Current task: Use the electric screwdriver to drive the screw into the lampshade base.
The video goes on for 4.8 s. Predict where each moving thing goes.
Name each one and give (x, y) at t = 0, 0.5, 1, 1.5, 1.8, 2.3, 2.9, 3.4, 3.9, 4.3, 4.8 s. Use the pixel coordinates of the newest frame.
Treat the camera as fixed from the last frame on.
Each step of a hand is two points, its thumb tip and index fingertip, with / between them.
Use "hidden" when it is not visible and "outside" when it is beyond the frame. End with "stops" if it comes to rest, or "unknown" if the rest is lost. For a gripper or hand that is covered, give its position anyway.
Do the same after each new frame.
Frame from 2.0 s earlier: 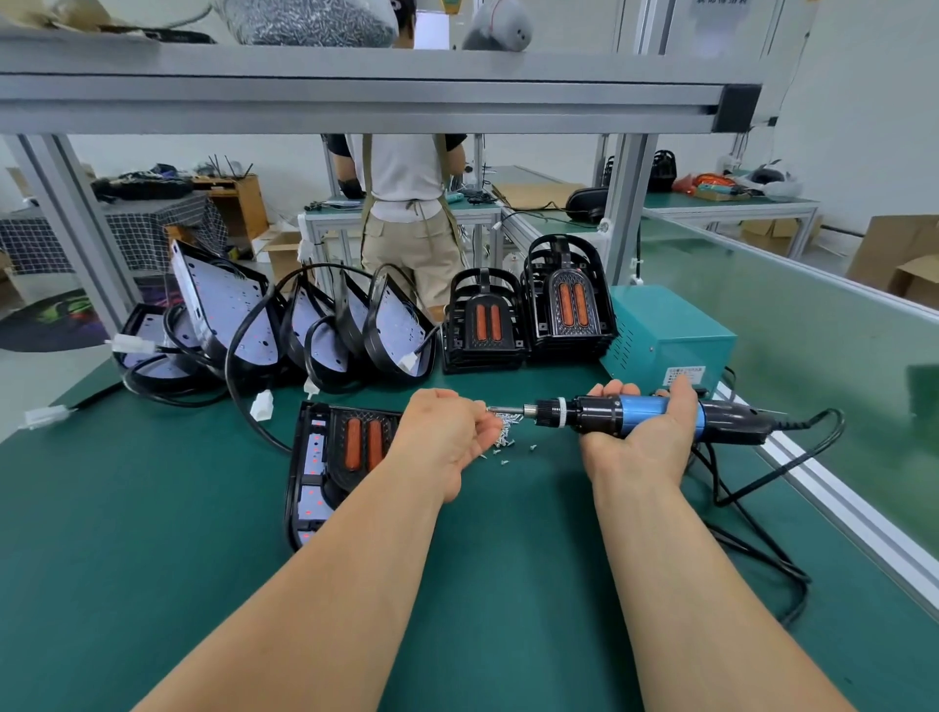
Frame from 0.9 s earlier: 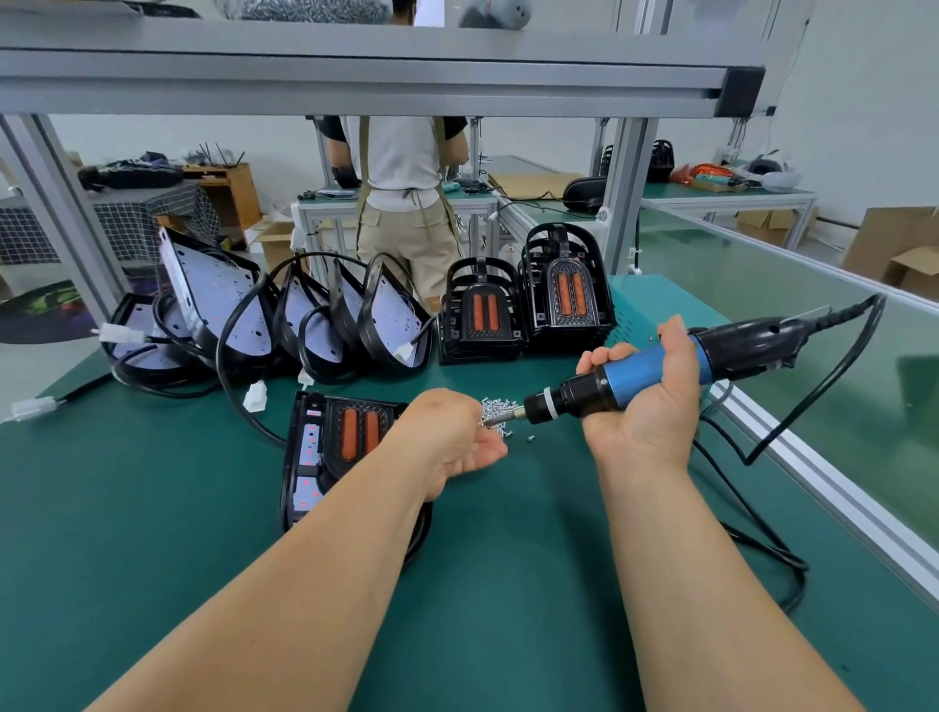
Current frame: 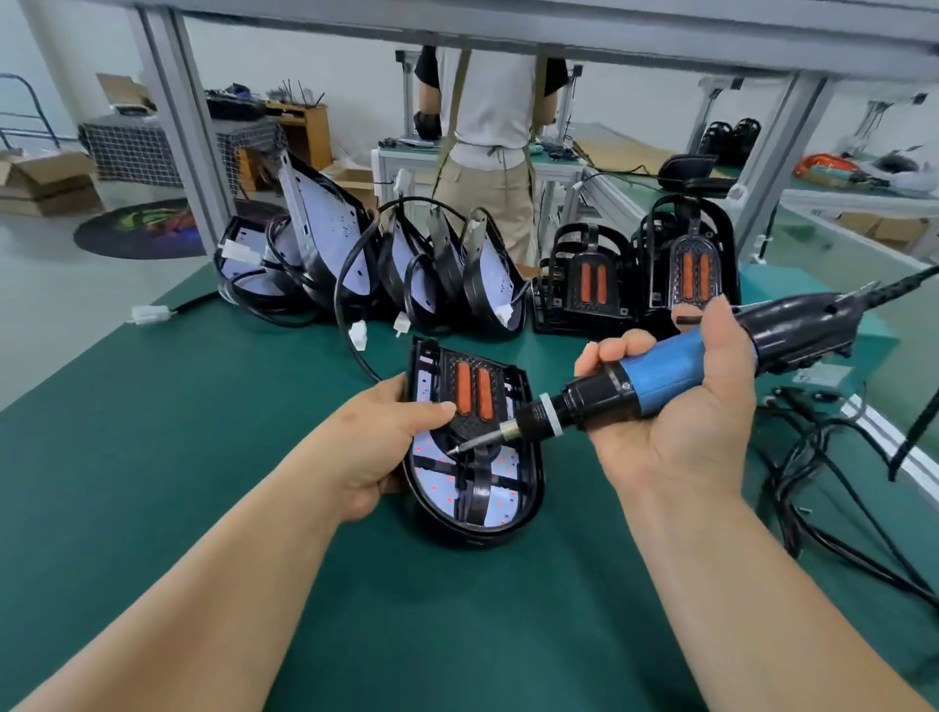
blue and black electric screwdriver: (663, 371) (633, 369) (618, 345) (528, 272) (529, 277) (539, 278) (541, 283) (542, 287) (544, 292) (717, 305) (695, 386)
small silver screw: (453, 451) (439, 455) (433, 456) (420, 462) hidden hidden hidden hidden hidden hidden hidden
left hand: (447, 414)/(462, 399) (455, 411)/(465, 397) (455, 410)/(466, 397) (461, 422)/(461, 407) (457, 424)/(462, 405) (463, 420)/(464, 405) (460, 417)/(461, 405) (463, 415)/(462, 401) (462, 430)/(469, 412) (442, 402)/(447, 390) (439, 404)/(445, 399)
right hand: (706, 300)/(673, 319) (669, 299)/(638, 315) (622, 268)/(612, 288) (490, 209)/(509, 237) (492, 211)/(509, 239) (500, 213)/(517, 241) (501, 217)/(519, 242) (504, 227)/(519, 249) (506, 231)/(518, 257) (742, 214)/(687, 276) (665, 381)/(684, 379)

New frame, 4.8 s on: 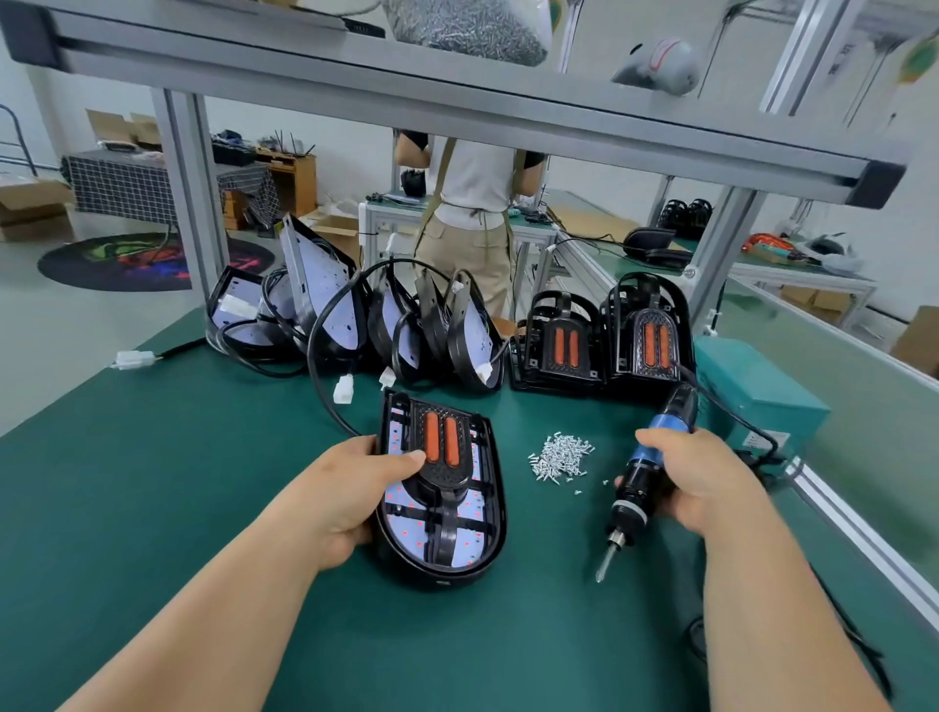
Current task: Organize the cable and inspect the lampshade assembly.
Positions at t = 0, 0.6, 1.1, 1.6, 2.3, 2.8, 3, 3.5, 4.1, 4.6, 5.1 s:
assembled black lamp with orange strips and cable: (440, 484) (442, 487) (439, 485) (416, 461) (429, 447) (394, 436) (397, 438) (358, 394) (451, 440) (456, 437) (455, 426)
left hand: (421, 460)/(427, 455) (316, 395)/(276, 374) (371, 367)/(370, 376) (386, 415)/(389, 341) (391, 416)/(429, 408) (365, 400)/(323, 335) (373, 404)/(313, 341) (319, 386)/(343, 372) (405, 413)/(433, 384) (358, 421)/(361, 374) (423, 404)/(435, 372)
right hand: (630, 442)/(647, 440) (642, 440)/(679, 475) (468, 445)/(492, 477) (462, 429)/(454, 398) (409, 278)/(411, 284) (438, 246)/(423, 260) (441, 218)/(426, 229) (498, 365)/(487, 374) (500, 338)/(457, 367) (486, 323)/(479, 378) (498, 324)/(462, 348)

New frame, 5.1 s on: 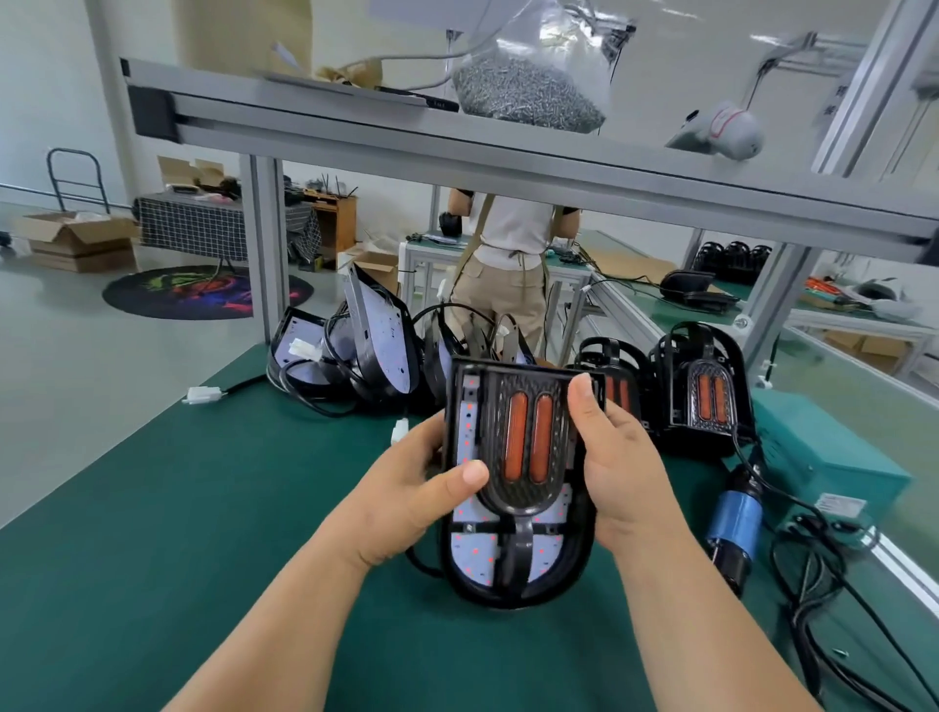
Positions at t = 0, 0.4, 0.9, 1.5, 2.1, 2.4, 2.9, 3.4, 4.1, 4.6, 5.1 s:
assembled black lamp with orange strips and cable: (518, 480) (508, 443) (512, 445) (463, 425) (518, 419) (524, 434) (513, 426) (529, 415) outside hidden hidden
left hand: (499, 462)/(500, 425) (470, 455)/(477, 426) (501, 504)/(499, 441) (451, 479)/(468, 425) (456, 442)/(465, 415) (463, 449)/(469, 440) (483, 477)/(501, 470) (472, 447)/(506, 442) (937, 595)/outside unknown
right hand: (568, 381)/(526, 401) (571, 393)/(535, 401) (558, 411)/(514, 414) (530, 429)/(483, 432) (552, 454)/(518, 443) (577, 463)/(540, 488) (572, 443)/(560, 422) (577, 447)/(554, 470) outside unknown

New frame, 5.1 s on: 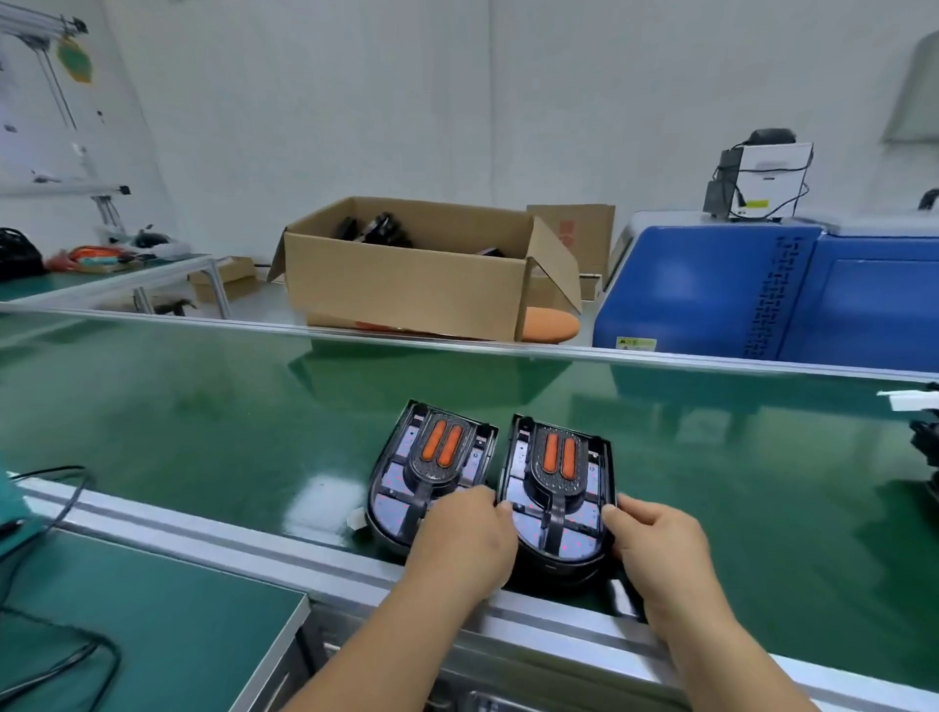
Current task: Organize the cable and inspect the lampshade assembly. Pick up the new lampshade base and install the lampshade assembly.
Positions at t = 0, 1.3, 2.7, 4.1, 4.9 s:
assembled black lamp with orange strips and cable: (556, 493) (531, 488) hidden hidden hidden
left hand: (501, 490)/(491, 528) (284, 477)/(311, 428) unknown
right hand: (598, 516)/(579, 506) (372, 430)/(393, 404) outside unknown

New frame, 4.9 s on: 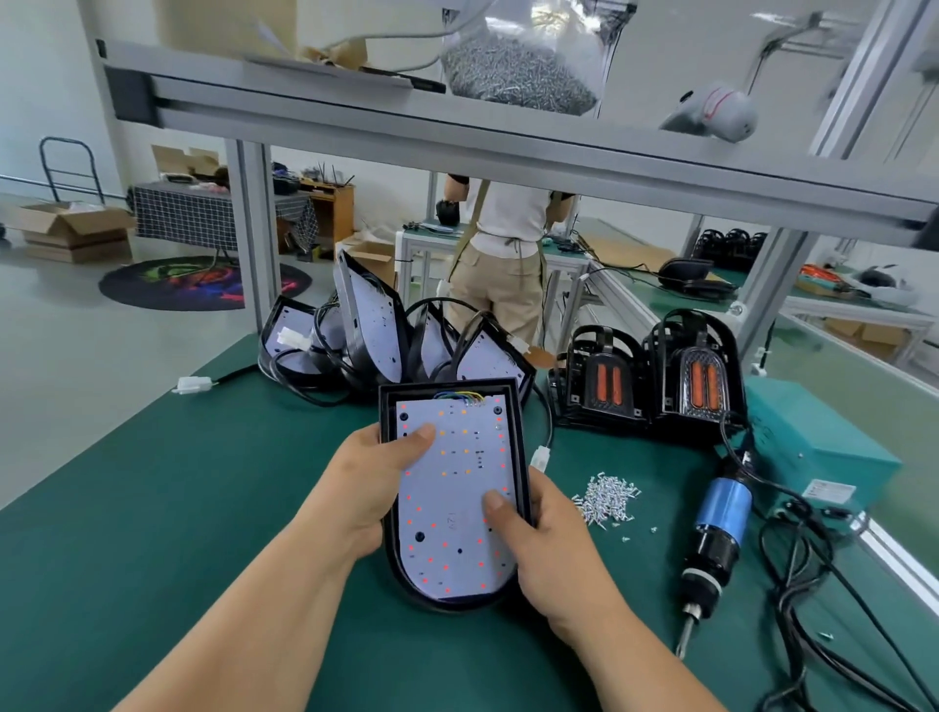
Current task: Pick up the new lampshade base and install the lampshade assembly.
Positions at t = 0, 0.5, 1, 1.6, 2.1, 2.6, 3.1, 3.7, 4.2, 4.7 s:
black lamp base with white LED board: (455, 492) (458, 476) (461, 474) (463, 476) (463, 474) (478, 482) (487, 482) (467, 467) (471, 470) (469, 459)
black lamp cover frame with orange strips: (606, 380) (606, 380) (597, 370) (487, 419) (467, 466) (481, 474) (487, 475) (467, 458) (470, 462) (469, 450)
left hand: (431, 431)/(443, 441) (442, 462)/(439, 410) (434, 424)/(449, 411) (416, 408)/(470, 429) (430, 408)/(464, 413) (467, 435)/(471, 410) (482, 456)/(478, 417) (456, 441)/(448, 408) (471, 455)/(460, 423) (452, 437)/(430, 402)
right hand: (487, 495)/(480, 486) (552, 387)/(567, 444) (576, 380)/(608, 405) (542, 399)/(464, 375) (493, 427)/(412, 427) (535, 399)/(483, 422) (551, 408)/(490, 428) (457, 492)/(462, 447) (458, 489)/(466, 450) (451, 508)/(472, 454)

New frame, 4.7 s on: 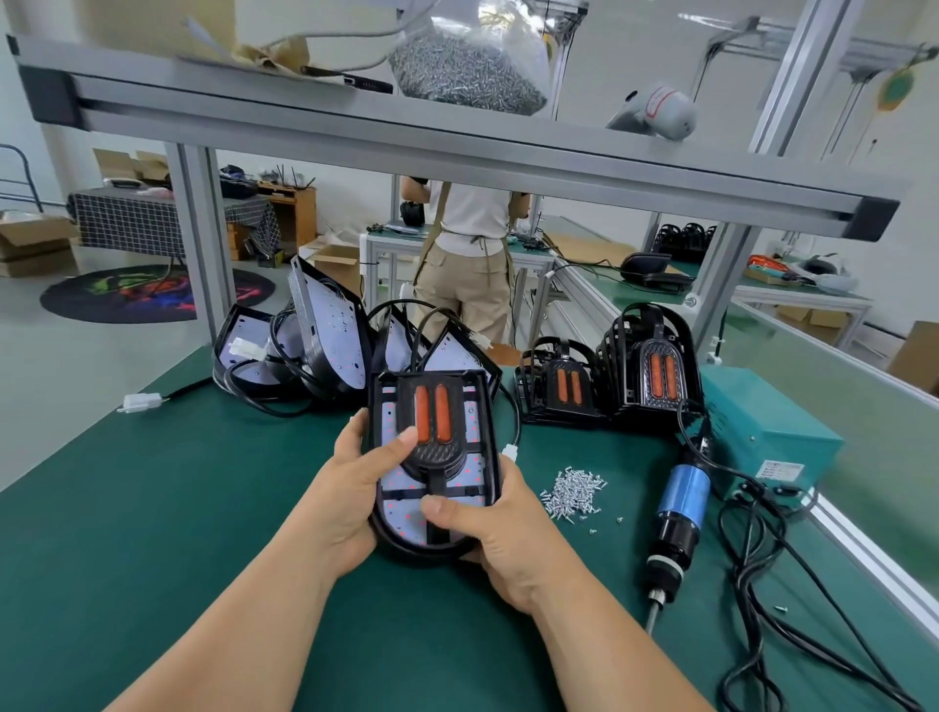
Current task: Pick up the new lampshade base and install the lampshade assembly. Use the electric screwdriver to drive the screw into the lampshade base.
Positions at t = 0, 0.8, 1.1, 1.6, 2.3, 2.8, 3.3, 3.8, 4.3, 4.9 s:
blue and black electric screwdriver: (684, 495) (684, 495) (684, 495) (684, 495) (684, 495) (683, 501) (760, 477) (766, 477) (784, 488) (849, 508)
black lamp base with white LED board: (433, 462) (431, 457) (428, 467) (449, 479) (451, 511) (455, 548) (467, 580) (512, 595) stops
black lamp cover frame with orange strips: (433, 454) (431, 448) (427, 458) (449, 470) (450, 501) (459, 543) (480, 575) (577, 590) stops
left hand: (415, 440)/(394, 407) (415, 448)/(418, 413) (421, 449)/(427, 431) (449, 460)/(448, 432) (449, 477)/(455, 475) (458, 515)/(461, 526) (464, 537)/(392, 460) (521, 432)/(514, 409) (576, 494)/(587, 498) (586, 513)/(581, 522)
right hand: (417, 513)/(437, 456) (415, 520)/(449, 451) (424, 467)/(436, 450) (473, 444)/(461, 443) (655, 416)/(679, 476) (638, 510)/(680, 537) (763, 451)/(711, 475) (774, 451)/(737, 442) (783, 453)/(754, 449) (866, 466)/(833, 461)

